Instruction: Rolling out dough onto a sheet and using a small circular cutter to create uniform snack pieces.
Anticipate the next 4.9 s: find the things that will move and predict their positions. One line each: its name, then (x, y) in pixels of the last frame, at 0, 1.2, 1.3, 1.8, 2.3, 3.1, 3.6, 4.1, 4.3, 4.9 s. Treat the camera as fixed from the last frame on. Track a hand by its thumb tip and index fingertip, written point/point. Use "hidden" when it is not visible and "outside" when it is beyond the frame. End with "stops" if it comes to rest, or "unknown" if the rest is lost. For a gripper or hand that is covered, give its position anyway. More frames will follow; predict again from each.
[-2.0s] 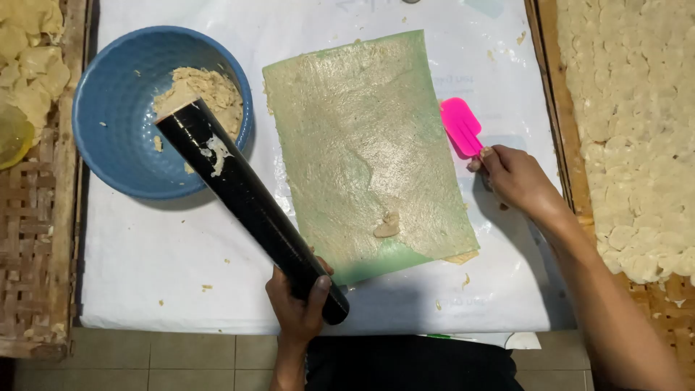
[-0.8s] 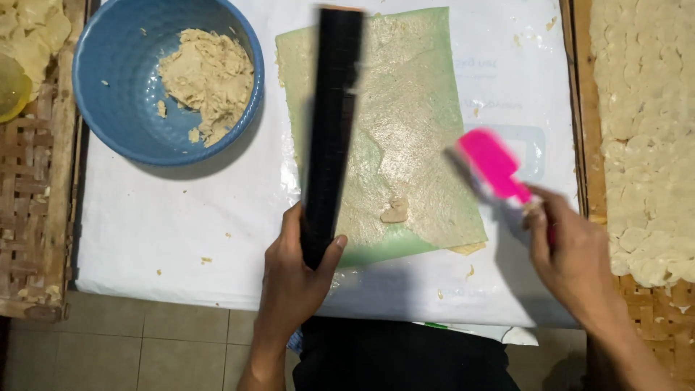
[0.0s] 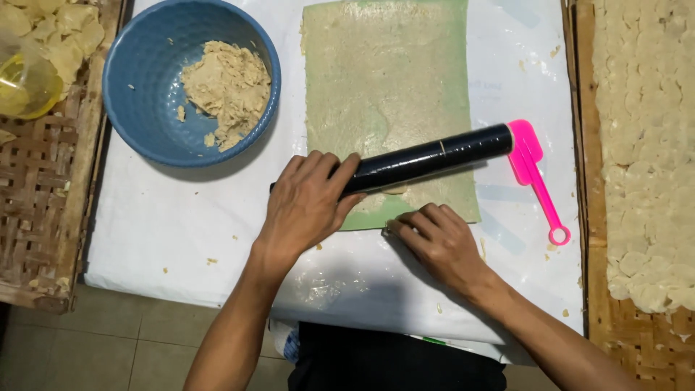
black rolling pin: (393, 168) (398, 149) (400, 156) (402, 177) (405, 216) (386, 158) (389, 174) (399, 181) (404, 199) (422, 254)
left hand: (358, 197)/(357, 158) (372, 118)/(348, 81) (373, 131)/(352, 92) (371, 144)/(347, 105) (365, 234)/(359, 202) (362, 153)/(334, 117) (375, 185)/(345, 147) (361, 146)/(326, 111) (371, 186)/(347, 147) (390, 284)/(377, 255)
right hand: (395, 229)/(396, 228) (431, 87)/(448, 50) (431, 104)/(448, 64) (438, 129)/(459, 85) (441, 232)/(453, 181) (404, 127)/(421, 81) (422, 161)/(427, 117) (411, 120)/(426, 78) (416, 167)/(428, 115) (483, 278)/(475, 227)

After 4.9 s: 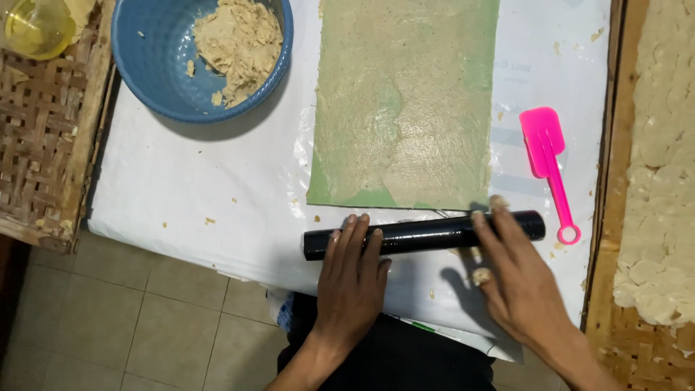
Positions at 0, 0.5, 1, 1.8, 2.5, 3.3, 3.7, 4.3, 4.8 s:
black rolling pin: (424, 236) (423, 252) (424, 252) (429, 251) (425, 248) (431, 256) stops
pink spatula: (552, 169) (542, 171) (547, 189) (535, 200) (572, 220) (566, 188) stops
small dough scrap: hidden hidden hidden hidden hidden hidden (485, 246) (430, 232) (433, 202)
right hand: (483, 266)/(480, 213) (551, 195)/(564, 187) (559, 212)/(562, 199) (544, 218)/(551, 192) (592, 248)/(588, 232) (542, 230)/(551, 212) (487, 250)/(491, 246) (433, 239)/(431, 227) (438, 203)/(444, 195)

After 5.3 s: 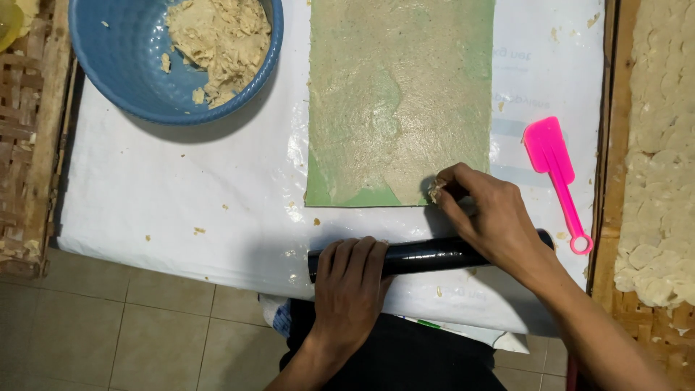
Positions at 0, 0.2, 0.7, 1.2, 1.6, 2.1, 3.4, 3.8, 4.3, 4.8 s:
right hand: (438, 197)/(441, 186) (440, 197)/(439, 192) (440, 200)/(437, 188) (449, 198)/(429, 182) (444, 199)/(439, 173) (437, 196)/(441, 186) (458, 206)/(450, 188) (444, 207)/(457, 203) (458, 200)/(451, 183) (447, 204)/(459, 204)

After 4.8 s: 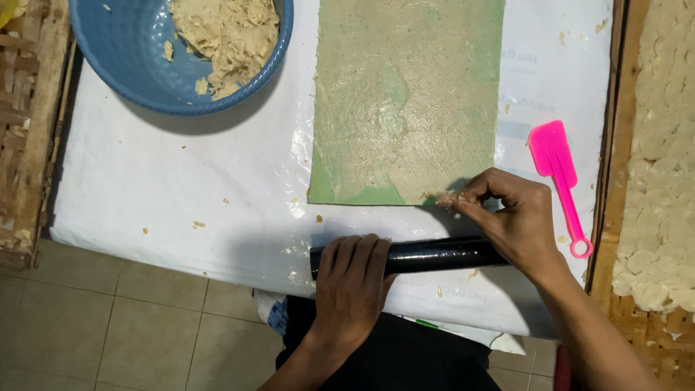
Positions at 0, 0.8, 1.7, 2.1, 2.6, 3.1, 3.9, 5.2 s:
small dough scrap: (446, 198) (447, 196) (448, 200) (443, 196) (445, 193) (432, 195) stops
right hand: (450, 204)/(462, 204) (458, 202)/(461, 196) (458, 196)/(459, 195) (452, 202)/(452, 196) (449, 199)/(456, 182) (448, 204)/(444, 190) (446, 202)/(445, 178) (459, 202)/(448, 181)

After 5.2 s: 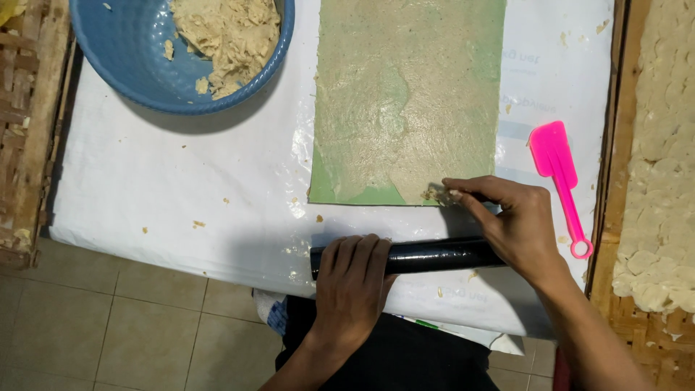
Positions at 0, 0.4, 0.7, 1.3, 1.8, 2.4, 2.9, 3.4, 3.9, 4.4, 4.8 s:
black rolling pin: (433, 254) (434, 254) (433, 255) (433, 255) (434, 254) (427, 190) (430, 199) (429, 256) (425, 278) (419, 285) (427, 285)
small dough scrap: (437, 194) (435, 195) (437, 196) (432, 194) (434, 199) hidden hidden (430, 210) (430, 210) (430, 210) hidden
left hand: (397, 273)/(388, 241) (397, 273)/(389, 241) (397, 274)/(389, 240) (397, 274)/(389, 240) (399, 272)/(388, 239) (405, 208)/(393, 167) (405, 233)/(393, 178) (403, 270)/(383, 240) (385, 294)/(384, 279) (378, 292)/(378, 284) (381, 292)/(379, 283)
right hand: (460, 201)/(449, 180) (458, 201)/(454, 179) (455, 204)/(456, 185) (459, 201)/(448, 176) (448, 207)/(437, 195) (471, 161)/(471, 141) (463, 203)/(479, 145) (516, 259)/(521, 229) (506, 254)/(503, 225) (477, 261)/(466, 235) (456, 248)/(443, 214)

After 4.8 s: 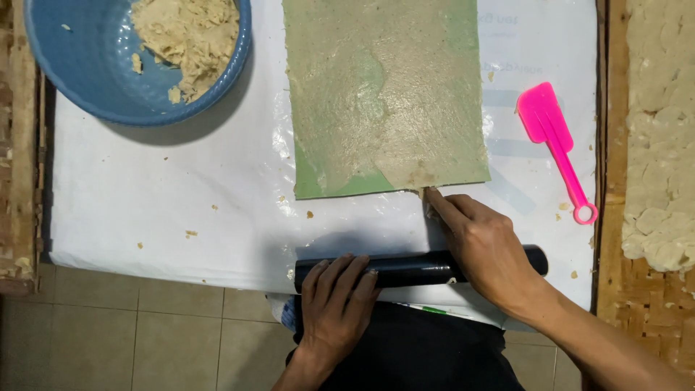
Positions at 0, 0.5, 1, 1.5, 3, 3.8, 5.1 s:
black rolling pin: (421, 268) (419, 270) (418, 266) (420, 265) (384, 241) (388, 253) (379, 262)
left hand: (377, 280)/(372, 272) (376, 285)/(371, 271) (377, 284)/(369, 267) (384, 283)/(374, 247) (358, 264)/(324, 231) (357, 265)/(339, 242) (352, 272)/(334, 248)
right hand: (447, 227)/(430, 194) (402, 198)/(393, 185) (394, 193)/(369, 166) (396, 202)/(373, 167) (451, 262)/(459, 225) (421, 242)/(403, 216) (160, 116)/(133, 94)

